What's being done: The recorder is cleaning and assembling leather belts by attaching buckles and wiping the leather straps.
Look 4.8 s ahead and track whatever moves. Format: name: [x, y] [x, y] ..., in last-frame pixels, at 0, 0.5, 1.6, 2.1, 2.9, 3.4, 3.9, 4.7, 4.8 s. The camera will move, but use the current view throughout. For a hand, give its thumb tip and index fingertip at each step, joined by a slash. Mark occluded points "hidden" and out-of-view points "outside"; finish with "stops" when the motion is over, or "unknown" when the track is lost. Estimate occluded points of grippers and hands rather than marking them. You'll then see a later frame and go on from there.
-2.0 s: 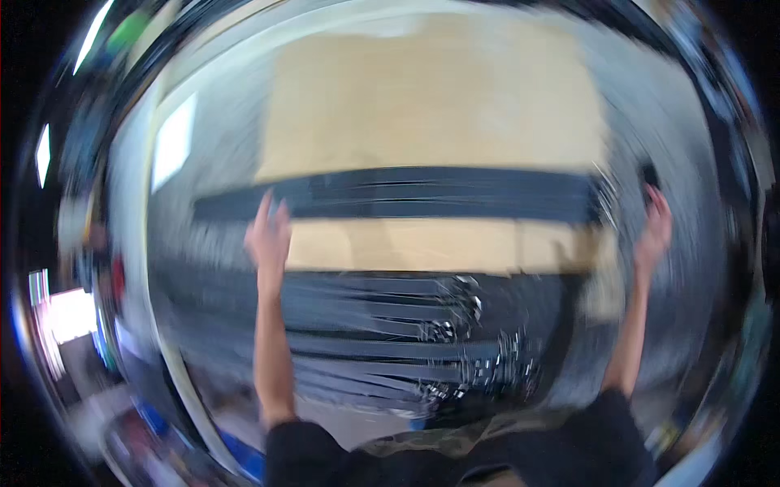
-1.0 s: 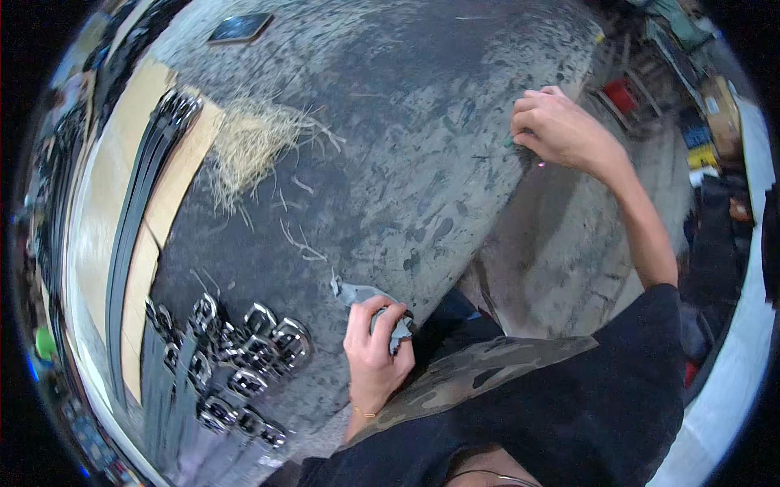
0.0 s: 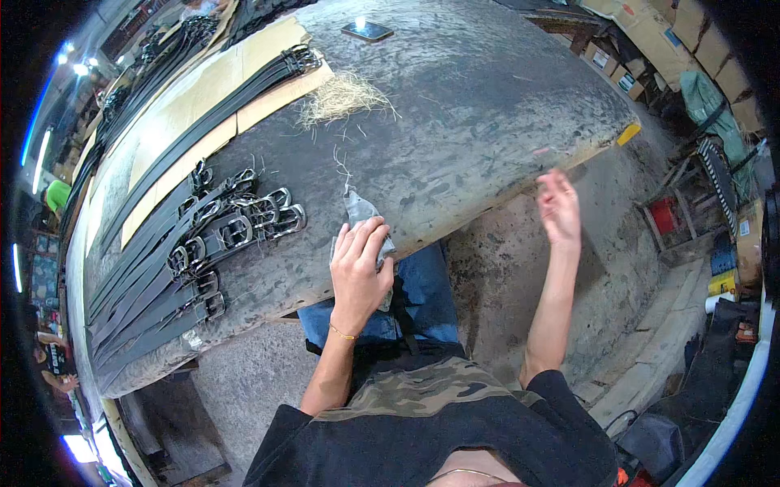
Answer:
grey wiping cloth: [366, 225] [382, 227] [248, 322] [204, 321] [312, 280] [300, 273] [299, 274] [282, 266] [294, 268]
curved green incense coil piece with glowing tip: [551, 161] [525, 170] [578, 235] [554, 196] [379, 170] [360, 219] [360, 222] [378, 189] [372, 213]
black leather belt with metal buckle: [165, 337] [165, 337] [165, 337] [149, 352] [226, 288] [236, 271] [238, 269] [227, 276] [229, 276]
left hand: [383, 257]/[386, 227] [398, 243]/[395, 203] [251, 300]/[248, 286] [206, 313]/[204, 309] [339, 242]/[334, 233] [339, 253]/[335, 244] [339, 257]/[335, 247] [314, 213]/[304, 183] [337, 259]/[326, 226]
right hand: [549, 177]/[546, 165] [525, 188]/[526, 178] [583, 239]/[583, 235] [562, 202]/[564, 195] [391, 180]/[389, 171] [368, 221]/[368, 215] [370, 224]/[368, 217] [392, 195]/[391, 187] [386, 215]/[385, 209]

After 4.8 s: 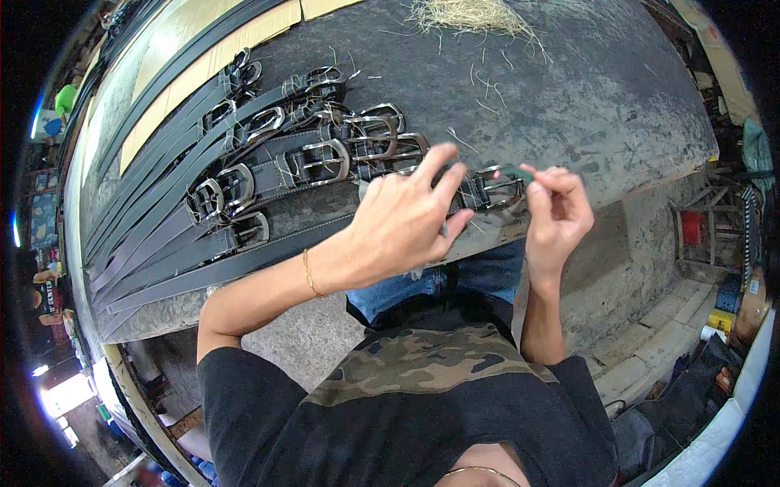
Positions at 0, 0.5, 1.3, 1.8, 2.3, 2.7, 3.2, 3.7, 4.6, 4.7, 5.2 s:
curved green incense coil piece with glowing tip: [516, 172] [502, 194] [533, 149] [465, 168] [465, 173] [464, 174] [475, 161] [465, 171] [480, 177] [473, 185] [468, 194]
left hand: [461, 218]/[452, 171] [461, 220]/[453, 174] [441, 214]/[464, 195] [436, 229]/[460, 206] [432, 230]/[458, 207] [431, 228]/[459, 207] [431, 201]/[448, 189] [428, 231]/[456, 209] [434, 246]/[461, 223] stops
right hand: [534, 180]/[539, 175] [512, 199]/[518, 200] [547, 161]/[550, 146] [484, 165]/[481, 154] [482, 172]/[479, 161] [480, 174]/[479, 164] [496, 158]/[493, 149] [480, 169]/[479, 161] [497, 176]/[500, 169] [490, 185]/[491, 177] [483, 192]/[487, 185]

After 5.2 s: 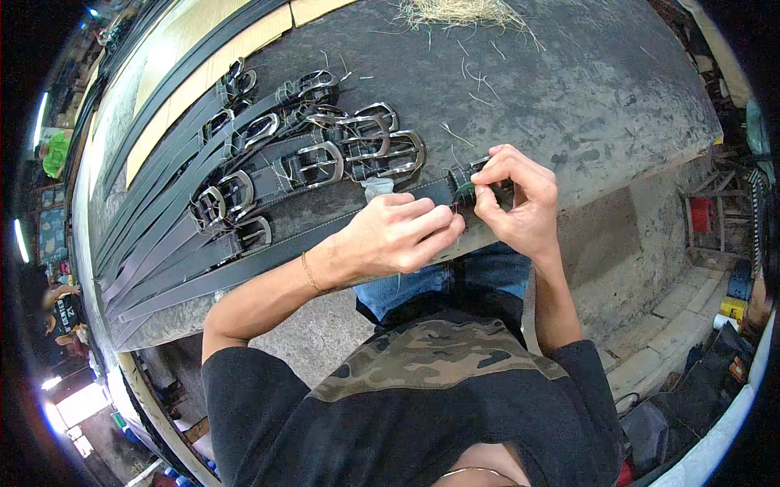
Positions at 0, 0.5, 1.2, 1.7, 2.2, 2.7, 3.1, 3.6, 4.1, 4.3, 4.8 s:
grey wiping cloth: [390, 213] [389, 212] [370, 198] [363, 208] [369, 195] [429, 216] [428, 211] [419, 202] [418, 211] [417, 214] [414, 220]
curved green incense coil piece with glowing tip: [464, 189] [465, 186] [610, 157] [652, 186] [637, 158] [514, 106] [501, 109] [501, 111] [497, 112] [477, 145] [467, 167]
left hand: [432, 242]/[457, 221] [435, 238]/[454, 221] [448, 209]/[460, 179] [447, 209]/[446, 179] [439, 197]/[442, 182] [433, 184]/[427, 151] [448, 173]/[449, 165] [455, 182]/[453, 177] [439, 186]/[442, 178] [442, 197]/[436, 188] [443, 204]/[438, 191]
right hand: [480, 186]/[482, 179] [478, 186]/[480, 179] [620, 176]/[622, 164] [655, 199]/[660, 191] [640, 171]/[640, 169] [525, 119]/[526, 103] [515, 127]/[512, 115] [517, 128]/[514, 114] [514, 131]/[513, 118] [499, 149]/[498, 138] [488, 170]/[488, 162]

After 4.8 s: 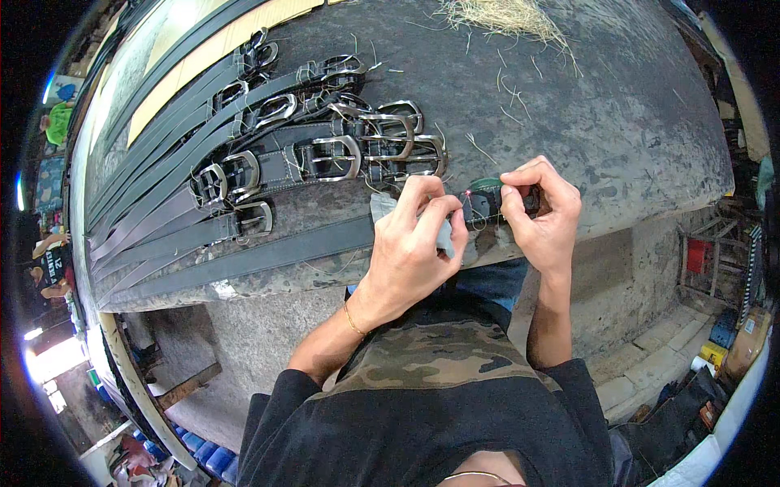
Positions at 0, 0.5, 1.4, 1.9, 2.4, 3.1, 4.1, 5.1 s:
grey wiping cloth: [424, 229] [424, 227] [437, 201] [436, 200] [438, 187] [444, 192] [427, 252] [435, 267]
curved green incense coil piece with glowing tip: [486, 183] [498, 171] [569, 149] [564, 150] [556, 134] [552, 133] [561, 164] [531, 242]
black leather belt with metal buckle: [321, 241] [319, 242] [323, 242] [319, 244] [310, 241] [310, 242] [337, 247] [347, 246]
left hand: [456, 217]/[454, 204] [454, 210]/[453, 198] [466, 186]/[459, 181] [464, 191]/[461, 178] [471, 175]/[464, 164] [473, 184]/[467, 178] [482, 249]/[483, 229] [488, 256]/[490, 246]
right hand: [506, 190]/[508, 182] [516, 177]/[517, 172] [579, 163]/[579, 154] [576, 162]/[575, 153] [570, 151]/[570, 141] [566, 153]/[565, 143] [574, 185]/[578, 175] [545, 255]/[552, 253]

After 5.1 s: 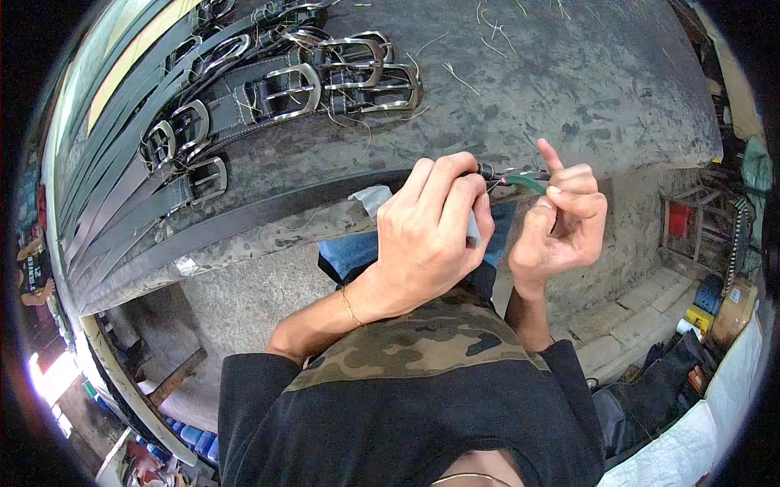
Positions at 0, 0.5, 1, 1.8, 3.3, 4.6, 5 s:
grey wiping cloth: [414, 213] [412, 213] [414, 212] [413, 212] [423, 184] [419, 179] [419, 177]
curved green incense coil piece with glowing tip: [525, 181] [523, 181] [523, 180] [526, 178] [533, 81] [530, 78] [527, 78]
black leather belt with metal buckle: [311, 195] [308, 194] [306, 194] [303, 194] [290, 193] stops
left hand: [476, 199]/[478, 186] [475, 198]/[478, 185] [476, 197]/[477, 183] [473, 195]/[476, 185] [462, 166]/[445, 146] [470, 157]/[444, 143] [452, 151]/[447, 137]
right hand: [541, 196]/[551, 192] [538, 197]/[549, 193] [536, 195]/[546, 192] [536, 190]/[548, 189] [552, 93]/[553, 87] [545, 91]/[550, 86] [542, 91]/[546, 87]

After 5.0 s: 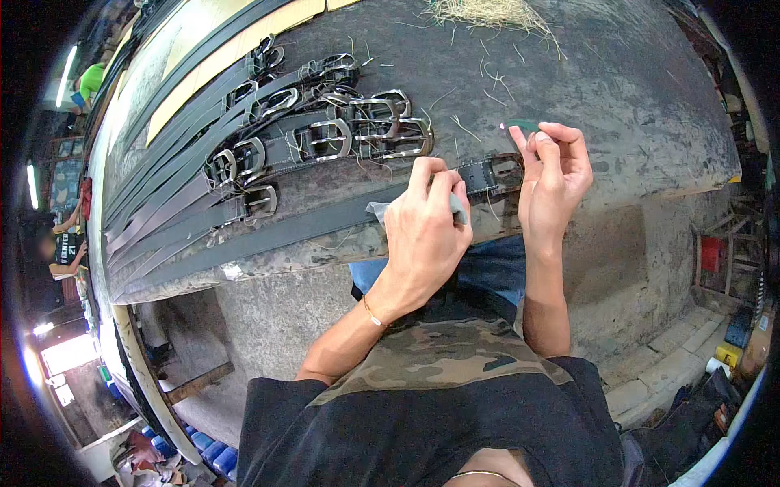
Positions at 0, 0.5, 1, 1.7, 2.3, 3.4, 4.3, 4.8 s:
grey wiping cloth: [433, 213] [433, 227] [436, 225] [434, 221] [438, 230] [431, 231] [424, 230] [400, 197]
curved green incense coil piece with glowing tip: [523, 123] [524, 123] [499, 96] stops
black leather belt with metal buckle: [323, 219] [322, 218] [328, 216] [329, 216] [323, 220] [314, 222] [317, 223] [304, 226]
left hand: [460, 191]/[455, 179] [460, 201]/[460, 195] [459, 203]/[461, 194] [470, 204]/[456, 189] [466, 211]/[469, 202] [463, 212]/[448, 215] [454, 206]/[447, 190] [430, 204]/[463, 184]
right hand: [537, 133]/[540, 129] [538, 132]/[540, 128] [515, 102]/[516, 96] [504, 104]/[506, 99] [506, 105]/[508, 100] stops

